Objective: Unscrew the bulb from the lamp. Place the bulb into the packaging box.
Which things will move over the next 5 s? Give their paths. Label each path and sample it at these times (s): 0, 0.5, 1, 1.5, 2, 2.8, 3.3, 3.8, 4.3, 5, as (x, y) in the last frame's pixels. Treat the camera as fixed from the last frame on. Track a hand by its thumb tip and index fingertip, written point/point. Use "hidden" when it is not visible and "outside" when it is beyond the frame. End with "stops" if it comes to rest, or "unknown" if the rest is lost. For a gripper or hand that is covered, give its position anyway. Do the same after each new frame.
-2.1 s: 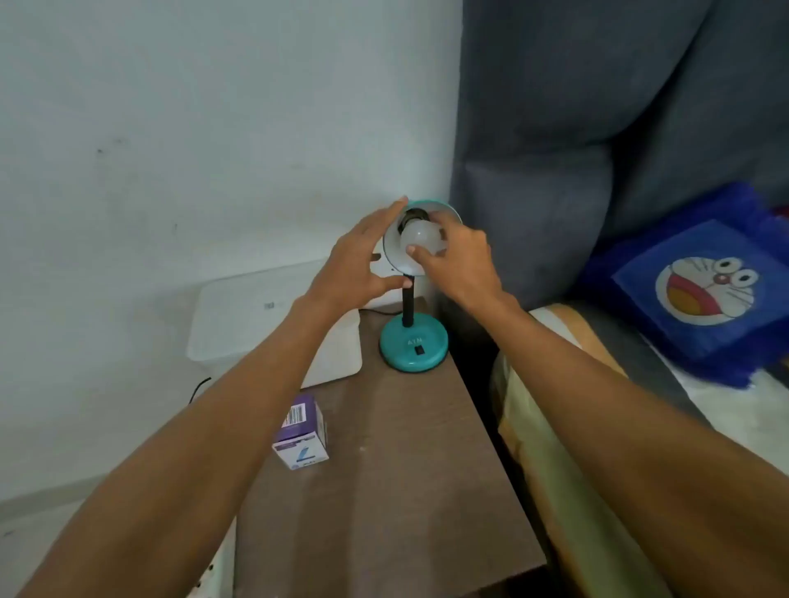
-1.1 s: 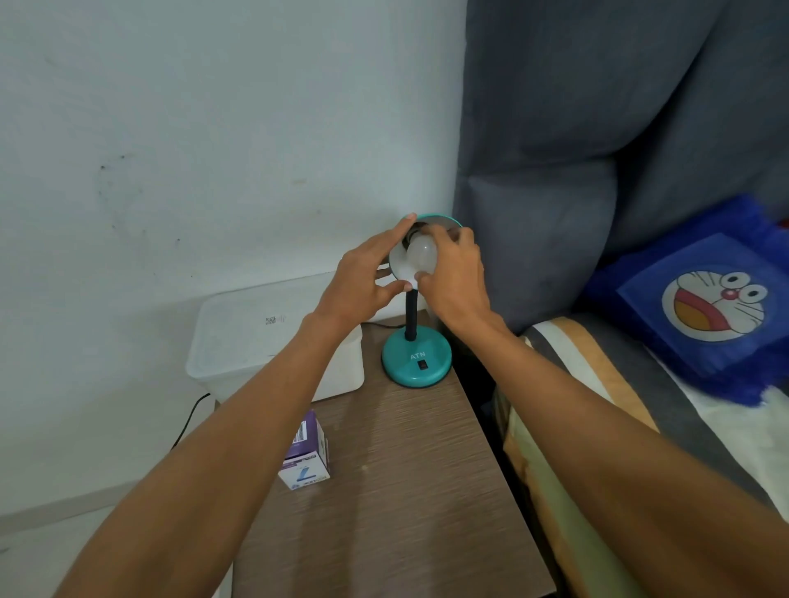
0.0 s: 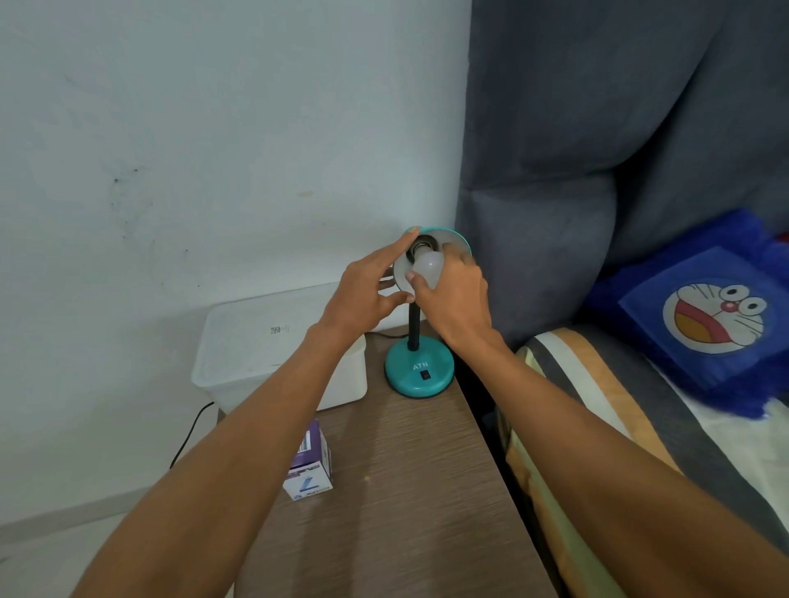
small white light bulb: (427, 265) (424, 266) (423, 265) (423, 263) (425, 263) (425, 263) (420, 323) (290, 542) (316, 491) hidden
left hand: (416, 297)/(413, 232) (414, 301)/(412, 233) (414, 297)/(413, 233) (413, 299)/(412, 233) (413, 298)/(413, 233) (413, 298)/(411, 232) (381, 328)/(351, 267) (315, 463)/(281, 402) (315, 482)/(285, 425) (314, 482)/(278, 422)
right hand: (411, 275)/(441, 249) (421, 287)/(434, 244) (411, 275)/(439, 249) (420, 286)/(433, 243) (414, 275)/(442, 251) (424, 288)/(436, 248) (414, 313)/(432, 266) (371, 426)/(383, 376) (378, 447)/(387, 405) (299, 456)/(289, 441)

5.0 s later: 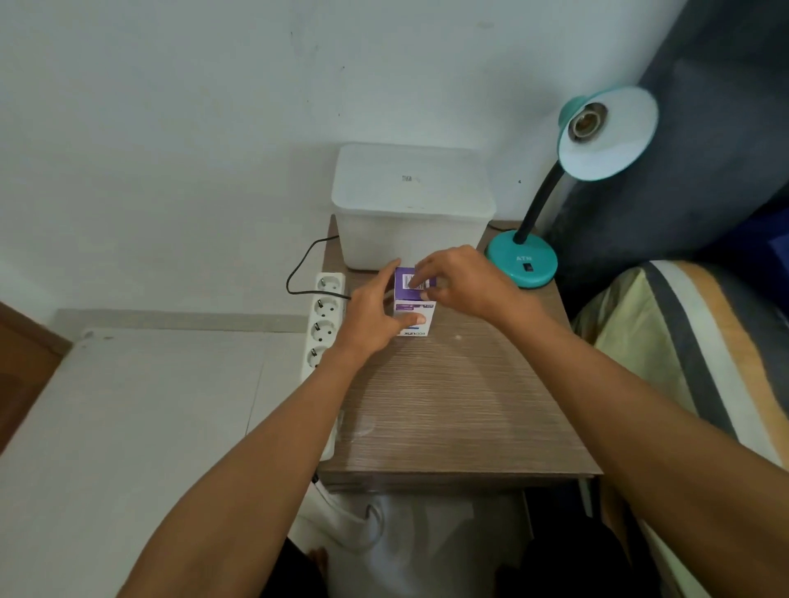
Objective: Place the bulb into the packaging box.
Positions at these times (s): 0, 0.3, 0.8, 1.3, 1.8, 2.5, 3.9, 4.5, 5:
larger white LED bulb: hidden hidden hidden hidden hidden hidden (422, 283) (413, 271) (462, 299)
right hand: (421, 291)/(412, 278) (426, 291)/(412, 279) (418, 294)/(408, 280) (433, 254)/(427, 244) (422, 267)/(418, 255) (409, 290)/(407, 279) (421, 282)/(427, 271) (411, 254)/(418, 241) (435, 249)/(442, 256)

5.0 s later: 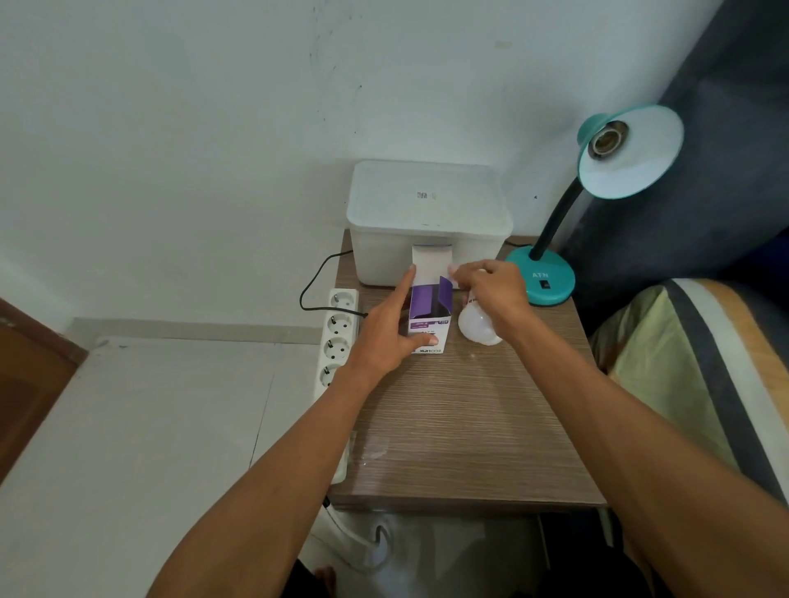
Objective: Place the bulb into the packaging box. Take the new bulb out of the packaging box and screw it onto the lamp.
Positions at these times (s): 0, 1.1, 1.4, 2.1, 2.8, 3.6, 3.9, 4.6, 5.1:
larger white LED bulb: (478, 318) (481, 340) (480, 340) (482, 353) (493, 330) (522, 244) (517, 255) (517, 272) (619, 203)
left hand: (437, 344)/(411, 266) (437, 342)/(411, 273) (438, 343)/(412, 273) (437, 338)/(433, 288) (436, 332)/(428, 284) (402, 236)/(345, 187) (409, 229)/(351, 180) (416, 220)/(357, 169) (579, 219)/(581, 107)
right hand: (451, 267)/(458, 274) (439, 310)/(442, 296) (443, 309)/(446, 295) (458, 323)/(446, 300) (478, 291)/(474, 278) (492, 220)/(510, 231) (499, 235)/(507, 225) (500, 257)/(508, 247) (628, 172)/(626, 175)

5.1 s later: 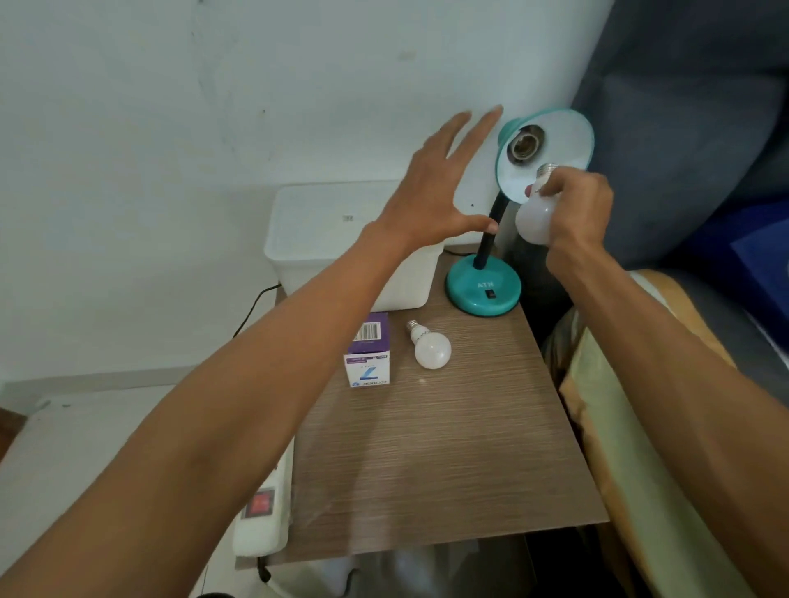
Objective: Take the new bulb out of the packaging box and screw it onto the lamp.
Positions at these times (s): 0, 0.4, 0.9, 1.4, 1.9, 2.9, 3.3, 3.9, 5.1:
larger white LED bulb: (538, 212) (543, 179) (551, 157) (543, 159) (542, 161) (541, 160) stops
left hand: (501, 232)/(486, 116) (526, 220)/(529, 102) (525, 207)/(531, 110) (530, 205)/(531, 113) (527, 201)/(530, 110) (526, 197)/(533, 109) (523, 199)/(531, 109) (522, 198)/(529, 109) (517, 197)/(530, 107)
right hand: (539, 181)/(543, 181) (553, 145)/(551, 150) (538, 140)/(544, 136) (515, 174)/(559, 136) (534, 159)/(567, 140) (538, 142)/(559, 129) (544, 134)/(566, 145) (539, 137)/(567, 136) (533, 142)/(569, 137)

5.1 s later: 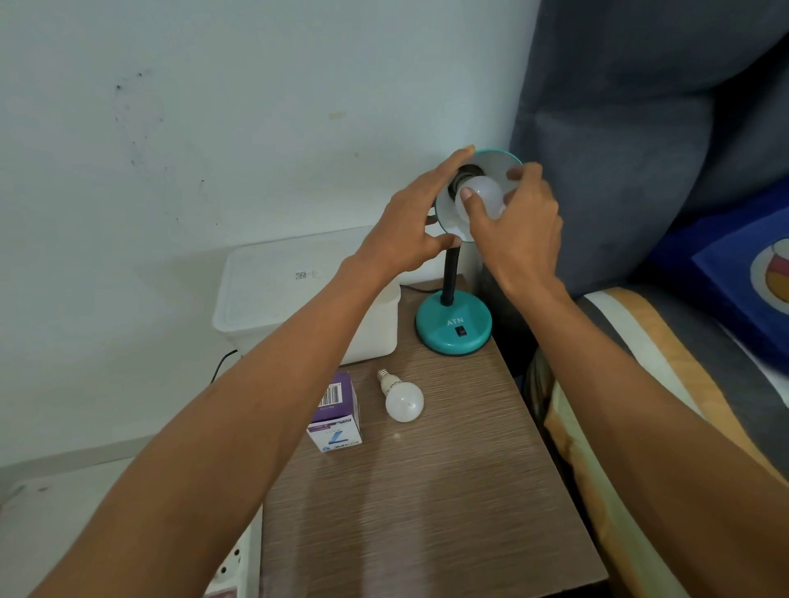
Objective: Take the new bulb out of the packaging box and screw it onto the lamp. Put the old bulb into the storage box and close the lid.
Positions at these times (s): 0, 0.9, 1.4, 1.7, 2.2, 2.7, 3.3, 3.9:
left hand: (464, 240)/(462, 152) (465, 241)/(462, 154) (464, 240)/(463, 152) (465, 240)/(462, 154) (462, 240)/(461, 153) (410, 232)/(376, 148) (285, 329)/(249, 275) (272, 335)/(223, 265)
right hand: (468, 188)/(505, 177) (474, 184)/(503, 194) (473, 188)/(501, 198) (453, 209)/(495, 176) (457, 204)/(488, 170) (410, 184)/(430, 159) (323, 323)/(373, 260) (312, 325)/(379, 249)

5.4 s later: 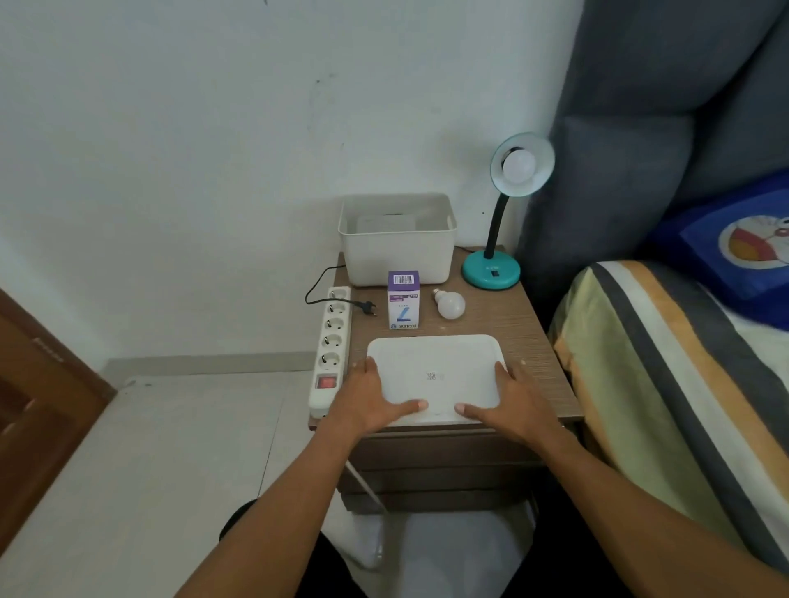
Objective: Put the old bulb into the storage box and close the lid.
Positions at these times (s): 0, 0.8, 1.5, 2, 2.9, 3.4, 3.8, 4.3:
small white light bulb: (449, 303) (445, 295) (402, 198) (396, 227) (408, 226) (408, 226) hidden hidden
white storage box lid: (435, 377) (436, 377) (436, 377) (436, 377) (435, 377) (439, 347) (406, 230) (393, 203)
left hand: (427, 402)/(380, 360) (385, 219)/(350, 209) (383, 221)/(339, 212) (383, 223)/(338, 213) (419, 388)/(376, 349) (421, 372)/(374, 321) (388, 255)/(342, 218) (377, 215)/(342, 193)
right hand: (456, 401)/(499, 359) (434, 299)/(443, 285) (396, 209)/(401, 192) (400, 227)/(405, 215) (481, 376)/(494, 356) (480, 357)/(504, 316) (445, 235)/(474, 199) (424, 204)/(446, 186)

